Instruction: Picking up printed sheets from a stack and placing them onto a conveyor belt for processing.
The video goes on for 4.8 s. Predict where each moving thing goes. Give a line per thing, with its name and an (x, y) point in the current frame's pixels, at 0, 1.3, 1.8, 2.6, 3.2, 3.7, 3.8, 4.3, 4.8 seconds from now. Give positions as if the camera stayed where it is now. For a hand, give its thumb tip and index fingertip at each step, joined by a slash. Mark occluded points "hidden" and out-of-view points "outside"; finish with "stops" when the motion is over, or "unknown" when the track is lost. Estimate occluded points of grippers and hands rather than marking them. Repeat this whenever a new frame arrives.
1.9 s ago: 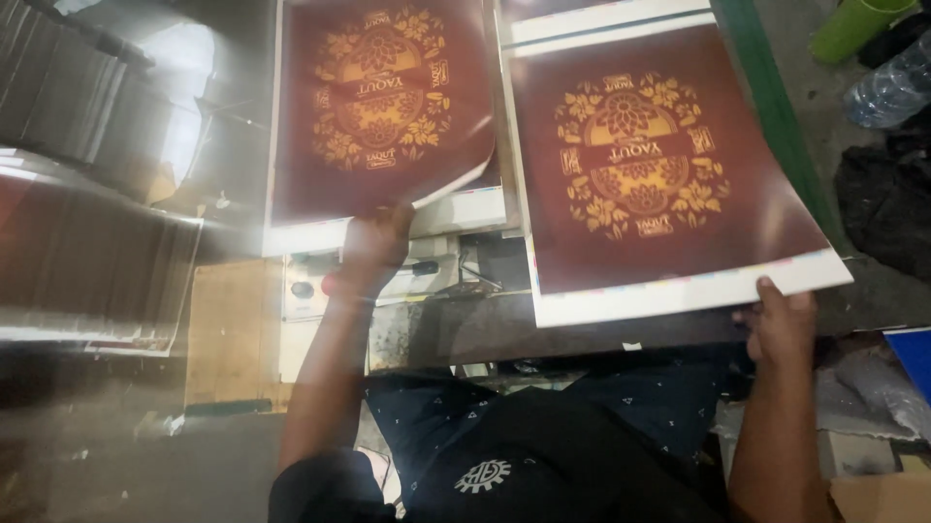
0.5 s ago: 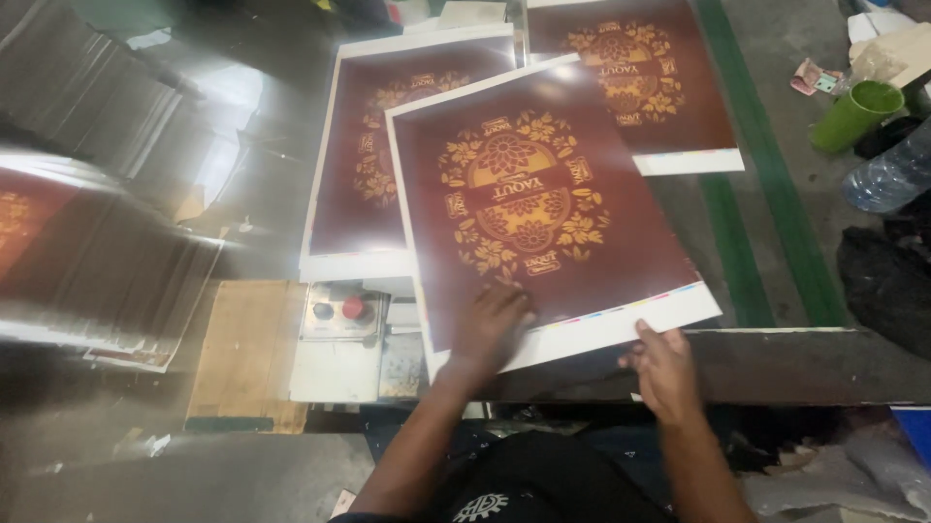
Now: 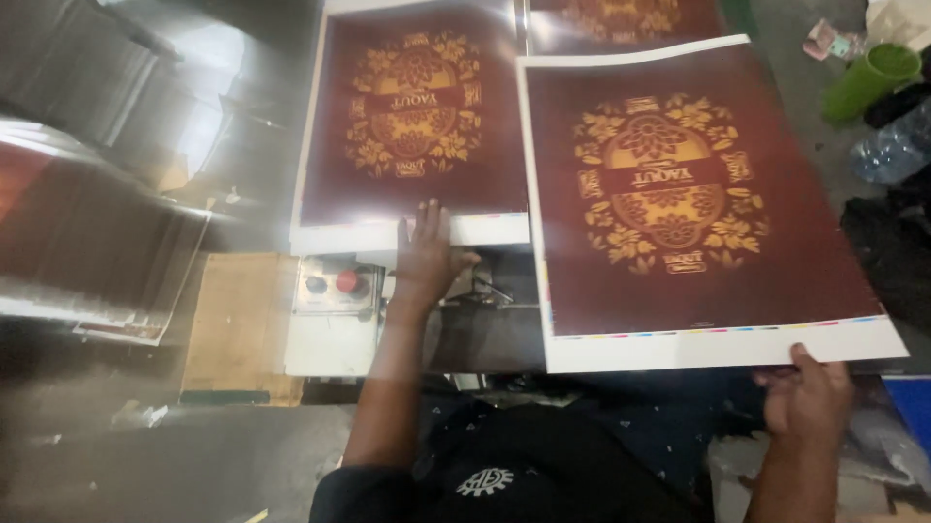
maroon and gold printed sheet: (665, 185) (685, 68) (685, 68) hidden hidden hidden hidden hidden hidden
maroon and gold printed sheet: (415, 105) (465, 150) (593, 148) (659, 164) (682, 57) (682, 57) (682, 57) (682, 57) hidden
maroon and gold printed sheet: hidden (324, 118) (324, 118) (415, 98) (411, 88) (499, 175) (519, 181) (679, 215) (663, 183)
maroon and gold printed sheet: hidden hidden hidden hidden hidden (351, 90) (351, 90) (351, 90) (415, 103)
left hand: (477, 261)/(442, 209) (514, 280)/(514, 267) (489, 254)/(485, 231) (447, 237)/(432, 230) (422, 187)/(427, 177) (571, 325)/(566, 302) (543, 293)/(542, 276) (449, 234)/(429, 195) (429, 223)/(427, 231)
right hand: (793, 347)/(804, 327) (594, 294)/(587, 275) (698, 293)/(709, 273) (749, 282)/(754, 270) (660, 301)/(656, 285) (604, 294)/(601, 283) (637, 296)/(633, 287) (804, 350)/(814, 331) (763, 299)/(767, 287)

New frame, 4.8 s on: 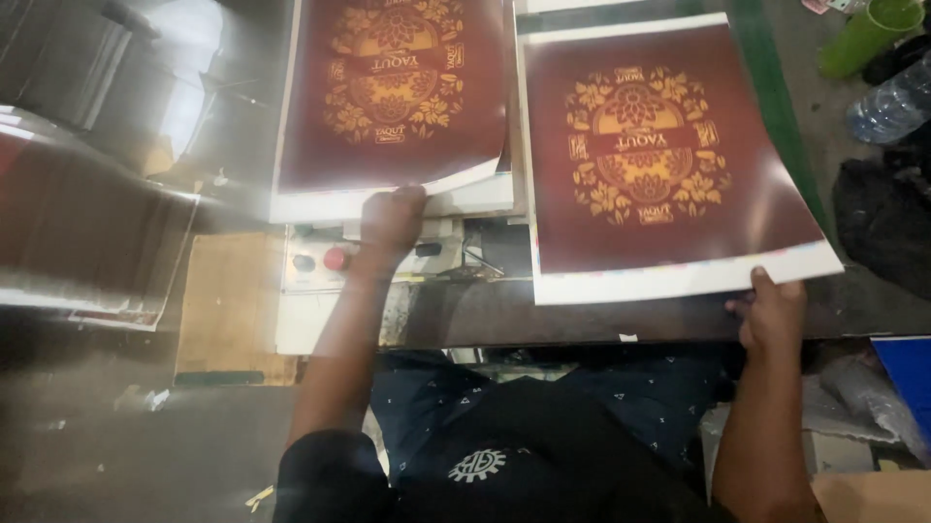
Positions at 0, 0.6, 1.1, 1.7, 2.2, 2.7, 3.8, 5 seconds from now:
maroon and gold printed sheet: (650, 147) (628, 20) (628, 20) (628, 20) hidden hidden hidden hidden
maroon and gold printed sheet: (396, 70) (394, 77) (496, 132) (657, 166) (634, 131) (593, 40) (593, 40) hidden
maroon and gold printed sheet: hidden hidden (327, 81) (327, 81) (388, 65) (384, 80) (661, 196) (596, 20)
maroon and gold printed sheet: hidden hidden hidden hidden hidden hidden (387, 88) (442, 131)
left hand: (418, 198)/(416, 206) (413, 196)/(414, 198) (542, 285)/(539, 247) (442, 220)/(424, 189) (410, 196)/(412, 198) (442, 225)/(440, 212) (431, 224)/(415, 202) (522, 291)/(529, 265)
right hand: (755, 269)/(760, 257) (688, 226)/(694, 214) (616, 270)/(613, 263) (792, 326)/(800, 307) (744, 260)/(753, 244) (670, 243)/(680, 226) (801, 340)/(820, 316) (576, 290)/(578, 257)

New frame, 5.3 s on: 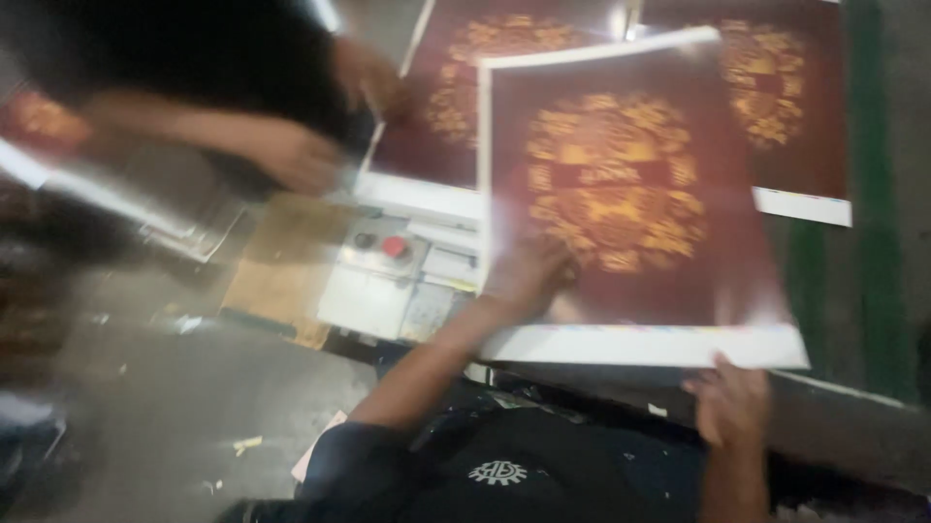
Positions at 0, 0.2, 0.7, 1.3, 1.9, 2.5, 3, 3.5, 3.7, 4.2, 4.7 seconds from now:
maroon and gold printed sheet: (614, 180) (687, 205) (739, 271) (737, 180) (779, 97) (779, 97) hidden hidden hidden hidden hidden
maroon and gold printed sheet: (451, 90) (451, 90) (451, 90) (536, 94) (610, 153) (732, 225) (747, 256) (751, 160) stops
maroon and gold printed sheet: hidden hidden hidden hidden (436, 80) (436, 80) (522, 95) (522, 84) (527, 85) (577, 113) (676, 177)
left hand: (570, 283)/(581, 264) (532, 230)/(516, 187) (517, 235)/(499, 214) (513, 215)/(498, 212) (583, 312)/(597, 290) (523, 242)/(510, 193) (504, 218)/(499, 209) (500, 219)/(488, 209) (497, 206)/(498, 200) (545, 264)/(564, 236) (551, 273)/(551, 253)
right hand: (719, 370)/(730, 347) (793, 388)/(804, 371) (842, 459)/(858, 437) (818, 319)/(813, 308) (631, 330)/(626, 308) (815, 421)/(830, 403) (823, 438)/(836, 420) (812, 351)/(827, 342) (761, 367)/(768, 350) (634, 330)/(634, 301) (710, 348)/(715, 340)

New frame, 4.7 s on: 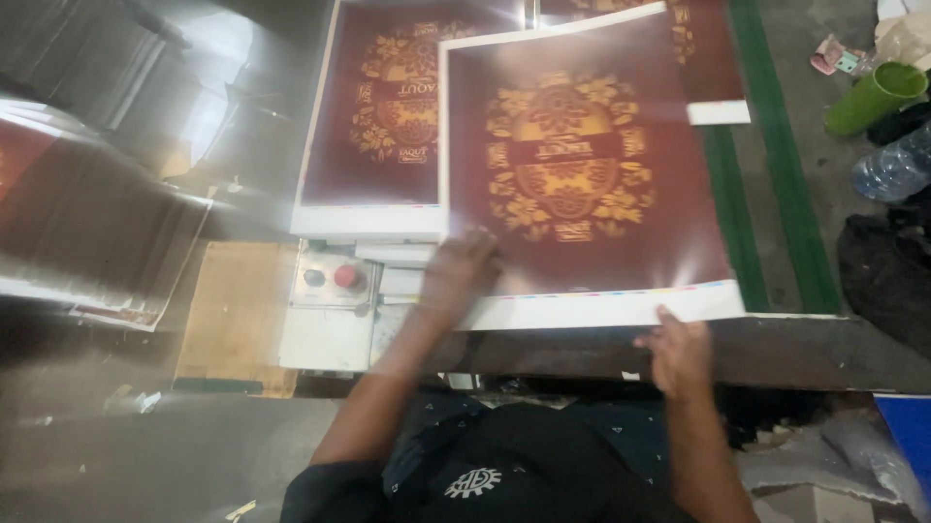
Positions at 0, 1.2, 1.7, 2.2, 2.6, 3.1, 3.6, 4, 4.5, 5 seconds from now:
maroon and gold printed sheet: (570, 157) (650, 109) (675, 80) (675, 80) (675, 80) hidden hidden hidden hidden hidden
maroon and gold printed sheet: (400, 96) (414, 95) (478, 136) (595, 196) (681, 239) (654, 155) (654, 88) (654, 88) (654, 88) hidden
maroon and gold printed sheet: hidden hidden (332, 119) (332, 119) (423, 116) (421, 112) (459, 154) (533, 191) (680, 222) (658, 188)
left hand: (495, 268)/(491, 249) (432, 225)/(428, 228) (527, 282)/(537, 262) (472, 259)/(470, 250) (429, 236)/(431, 228) (429, 240)/(430, 237) (518, 297)/(516, 278) (533, 289)/(529, 284) (439, 241)/(428, 219) (441, 236)/(431, 218)
right hand: (658, 306)/(661, 297) (732, 207)/(726, 203) (587, 306)/(579, 280) (739, 332)/(749, 312) (808, 391)/(822, 370) (743, 261)/(749, 249) (617, 315)/(616, 293) (671, 320)/(671, 307) (802, 390)/(810, 376) (742, 328)/(752, 313)

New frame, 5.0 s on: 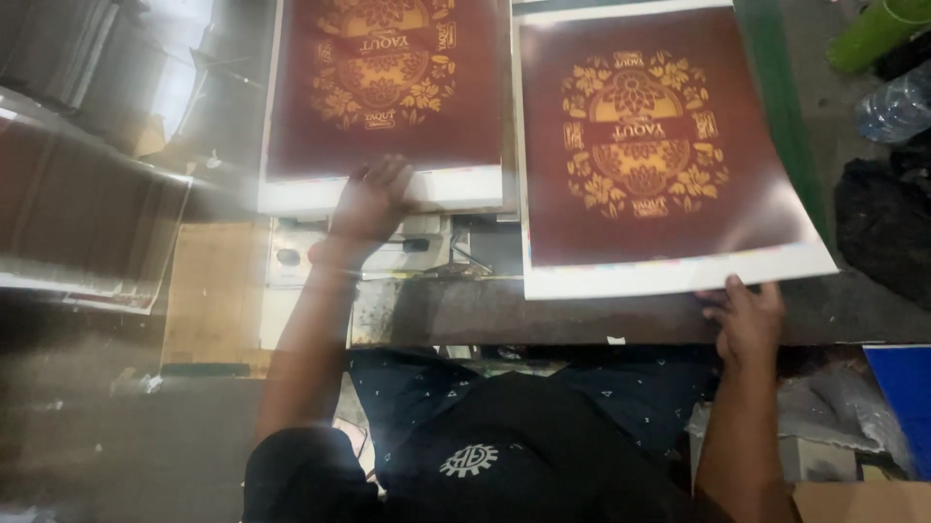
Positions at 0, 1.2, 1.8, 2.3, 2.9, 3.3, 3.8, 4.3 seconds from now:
maroon and gold printed sheet: (644, 135) (630, 3) (630, 3) hidden hidden hidden hidden hidden
maroon and gold printed sheet: (384, 48) (499, 133) (674, 183) (675, 144) (624, 33) outside outside hidden
maroon and gold printed sheet: hidden (308, 61) (308, 61) (392, 84) (391, 85) (438, 125) (625, 136) (641, 140)
maroon and gold printed sheet: hidden hidden hidden hidden hidden (277, 78) (277, 78) (380, 48)
left hand: (419, 200)/(408, 181) (520, 250)/(521, 236) (427, 205)/(407, 163) (407, 215)/(408, 194) (440, 219)/(435, 216) (534, 278)/(527, 263) (449, 207)/(429, 163) (417, 170)/(414, 170)
right hand: (733, 278)/(744, 263) (623, 269)/(622, 253) (797, 343)/(807, 324) (765, 301)/(774, 287) (707, 137)/(701, 139) (573, 270)/(564, 252) (753, 296)/(763, 278) (753, 279)/(763, 263)

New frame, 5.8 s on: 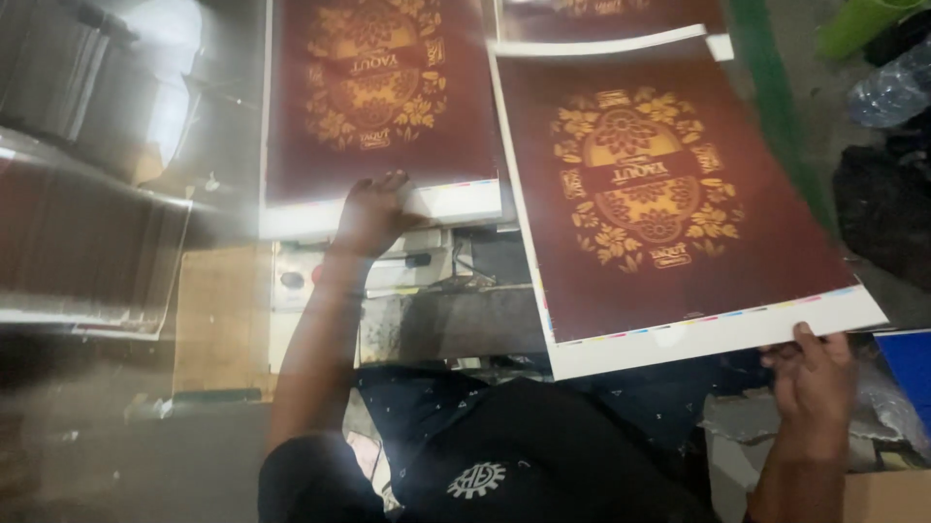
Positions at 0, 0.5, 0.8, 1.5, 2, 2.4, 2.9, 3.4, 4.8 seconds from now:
maroon and gold printed sheet: (646, 179) (637, 162) (625, 112) (587, 13) (587, 13) (587, 13) hidden hidden hidden
maroon and gold printed sheet: (375, 67) (382, 76) (399, 114) (499, 163) (653, 178) (645, 186) (626, 117) (626, 117) hidden
maroon and gold printed sheet: hidden hidden hidden (311, 79) (311, 79) (348, 76) (355, 143) (454, 180) (642, 156)
maroon and gold printed sheet: hidden hidden hidden hidden hidden hidden hidden (339, 34) (388, 127)
left hand: (423, 223)/(408, 181) (410, 196)/(402, 202) (457, 241)/(456, 237) (527, 256)/(520, 247) (435, 220)/(419, 176) (405, 189)/(404, 191) (463, 247)/(454, 252) (581, 321)/(565, 306) (451, 257)/(448, 258)
right hand: (796, 326)/(802, 305) (765, 300)/(771, 280) (753, 225)/(752, 213) (670, 276)/(663, 263) (795, 330)/(799, 318) (784, 337)/(786, 322) (753, 265)/(751, 252) (624, 294)/(617, 282) (770, 300)/(778, 281)

